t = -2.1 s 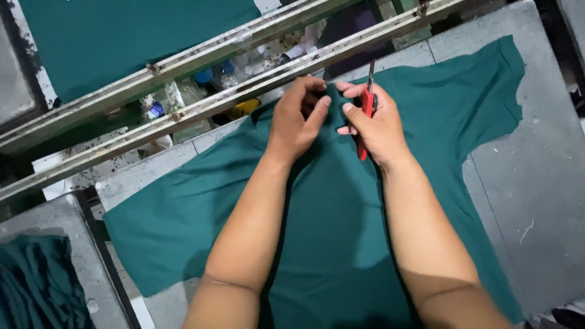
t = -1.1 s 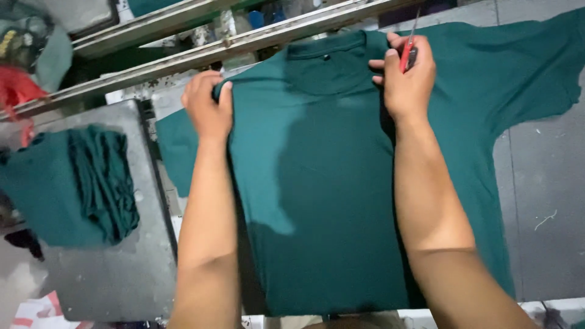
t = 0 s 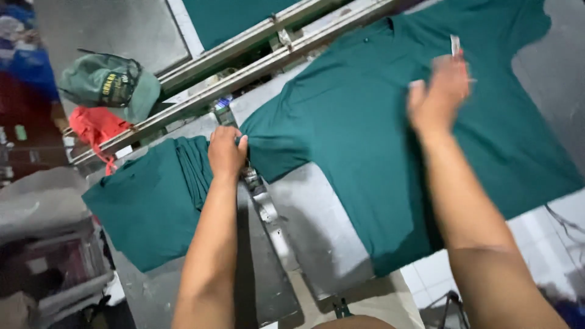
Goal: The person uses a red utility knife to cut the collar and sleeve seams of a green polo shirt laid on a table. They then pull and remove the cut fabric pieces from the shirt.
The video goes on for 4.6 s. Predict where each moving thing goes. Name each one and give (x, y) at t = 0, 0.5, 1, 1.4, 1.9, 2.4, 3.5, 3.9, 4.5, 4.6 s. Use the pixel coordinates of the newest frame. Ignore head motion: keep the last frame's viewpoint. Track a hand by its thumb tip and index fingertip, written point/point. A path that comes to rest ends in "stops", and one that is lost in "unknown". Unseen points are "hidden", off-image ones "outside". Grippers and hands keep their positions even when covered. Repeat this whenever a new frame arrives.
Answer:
green t-shirt: (411, 146) (399, 144) (374, 143) (371, 140) (377, 147) (369, 148) (365, 145) (356, 145) stops
red utility knife: (458, 64) (445, 80) stops
left hand: (245, 138)/(238, 138) (243, 130)/(248, 124) (255, 130)/(254, 125) (263, 131)/(256, 128) (262, 129)/(263, 128) (266, 131)/(261, 124) (260, 129)/(262, 127) (257, 128)/(253, 126) (258, 126)/(264, 132) (256, 126)/(263, 132)
right hand: (415, 85)/(436, 60) (256, 146)/(262, 134) (263, 135)/(264, 131) (269, 137)/(264, 133) (275, 130)/(273, 125) (273, 128)/(272, 128) (273, 130)/(269, 128) (276, 127)/(269, 127) (276, 125)/(272, 120) (280, 127)/(276, 122)

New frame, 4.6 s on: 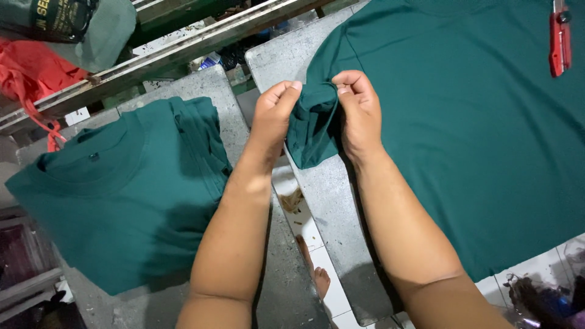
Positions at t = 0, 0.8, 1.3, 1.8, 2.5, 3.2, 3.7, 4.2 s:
green t-shirt: (471, 119) (471, 118) (468, 119) (458, 117) stops
left hand: (299, 84)/(308, 95) (305, 90)/(293, 93) (312, 93)/(311, 103) (295, 81)/(298, 92) (311, 89)/(292, 81) (316, 104)/(315, 96) (313, 98)/(316, 94) (307, 100)/(314, 92)
right hand: (339, 88)/(336, 80) (345, 89)/(352, 70) (352, 101)/(360, 61) (309, 111)/(313, 101) (322, 94)/(324, 99) (326, 90)/(320, 92) (329, 92)/(324, 84) (320, 89)/(319, 91)

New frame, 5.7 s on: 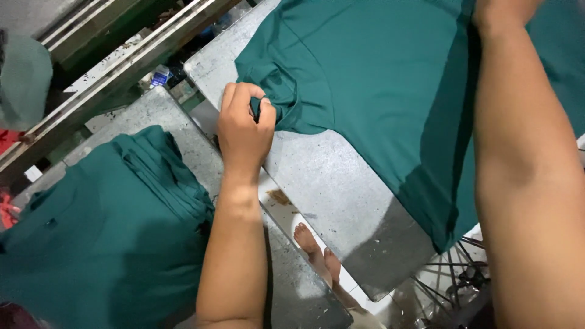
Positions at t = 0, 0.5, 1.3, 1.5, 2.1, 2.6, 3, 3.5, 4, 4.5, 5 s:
green t-shirt: (430, 87) (423, 75) (396, 86) (395, 85) (396, 83) (399, 81) (398, 75) (404, 77) (396, 73) (387, 72) (391, 74)
red utility knife: hidden (366, 56) (282, 136) (279, 138) (271, 140) (268, 143) (266, 138) (276, 145) (281, 117) (267, 130) (263, 147)
left hand: (262, 102)/(260, 101) (255, 98)/(256, 102) (241, 91)/(246, 97) (242, 90)/(246, 97) (244, 90)/(248, 96) (235, 87)/(239, 93) (255, 91)/(256, 97) (209, 79)/(216, 87) (227, 82)/(237, 86) (222, 82)/(233, 90) (254, 90)/(255, 98)

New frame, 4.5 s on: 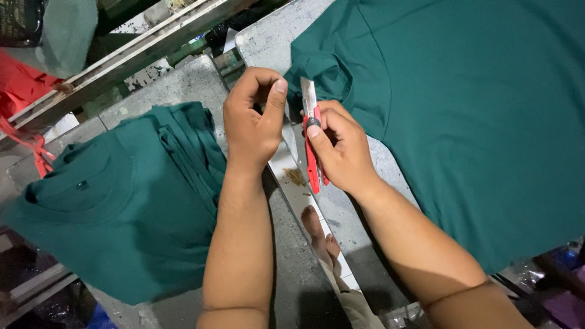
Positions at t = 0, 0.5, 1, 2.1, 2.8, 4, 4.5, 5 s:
green t-shirt: (475, 110) (480, 116) (484, 118) (482, 100) (482, 97) (484, 112) (484, 110) (484, 128)
red utility knife: (313, 135) (305, 153) (299, 153) (335, 131) (342, 132) (343, 112) (374, 124) (359, 112)
left hand: (279, 77)/(287, 87) (313, 94)/(311, 102) (260, 72)/(267, 82) (303, 84)/(299, 98) (301, 95)/(300, 84) (298, 90)/(296, 75) (286, 92)/(294, 79) (294, 90)/(297, 78)
right hand: (311, 125)/(320, 141) (298, 131)/(316, 144) (295, 145)/(310, 152) (344, 122)/(317, 116) (355, 127)/(331, 131) (348, 116)/(330, 103) (355, 110)/(358, 114) (339, 115)/(341, 115)

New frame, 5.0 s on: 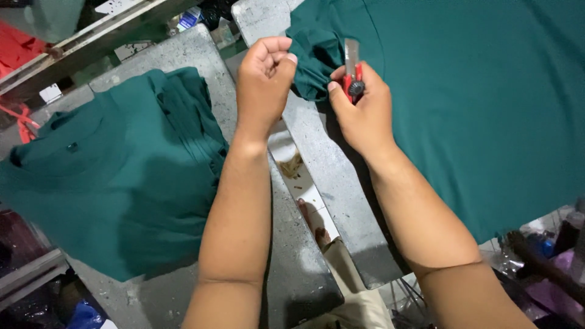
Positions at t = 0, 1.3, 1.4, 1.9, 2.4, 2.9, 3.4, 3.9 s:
green t-shirt: (471, 91) (481, 76) (482, 75) (477, 73) (475, 78) (488, 102) (502, 83) (572, 81)
red utility knife: (353, 80) (388, 81) (388, 80) (383, 82) (373, 91) (345, 83) (441, 223) (442, 220)
left hand: (290, 58)/(293, 47) (287, 56)/(290, 50) (289, 56)/(290, 50) (281, 63)/(292, 57) (282, 54)/(292, 43) (244, 56)/(249, 41) (222, 45)/(224, 34) (394, 154)/(374, 151)
right hand: (334, 84)/(335, 84) (375, 74)/(380, 66) (373, 75)/(378, 67) (368, 70)/(368, 66) (349, 73)/(348, 77) (338, 92)/(344, 98) (432, 234)/(453, 233) (434, 233)/(441, 233)

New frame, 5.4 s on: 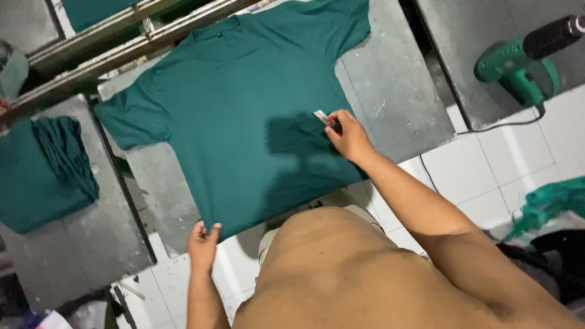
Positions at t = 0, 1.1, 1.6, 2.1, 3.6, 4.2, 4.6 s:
green t-shirt: (251, 119) (261, 106) (266, 89) (266, 80) stops
red utility knife: (331, 122) (437, 55) stops
left hand: (215, 224)/(206, 227) (295, 148)/(295, 145) (340, 15)/(331, 4) (340, 24)/(341, 21) (320, 5)/(324, 6) (327, 12)/(318, 7) (339, 21)/(335, 29)
right hand: (329, 127)/(331, 119) (360, 13)/(364, 8) (347, 28)/(344, 29) (353, 16)/(351, 16) outside outside outside

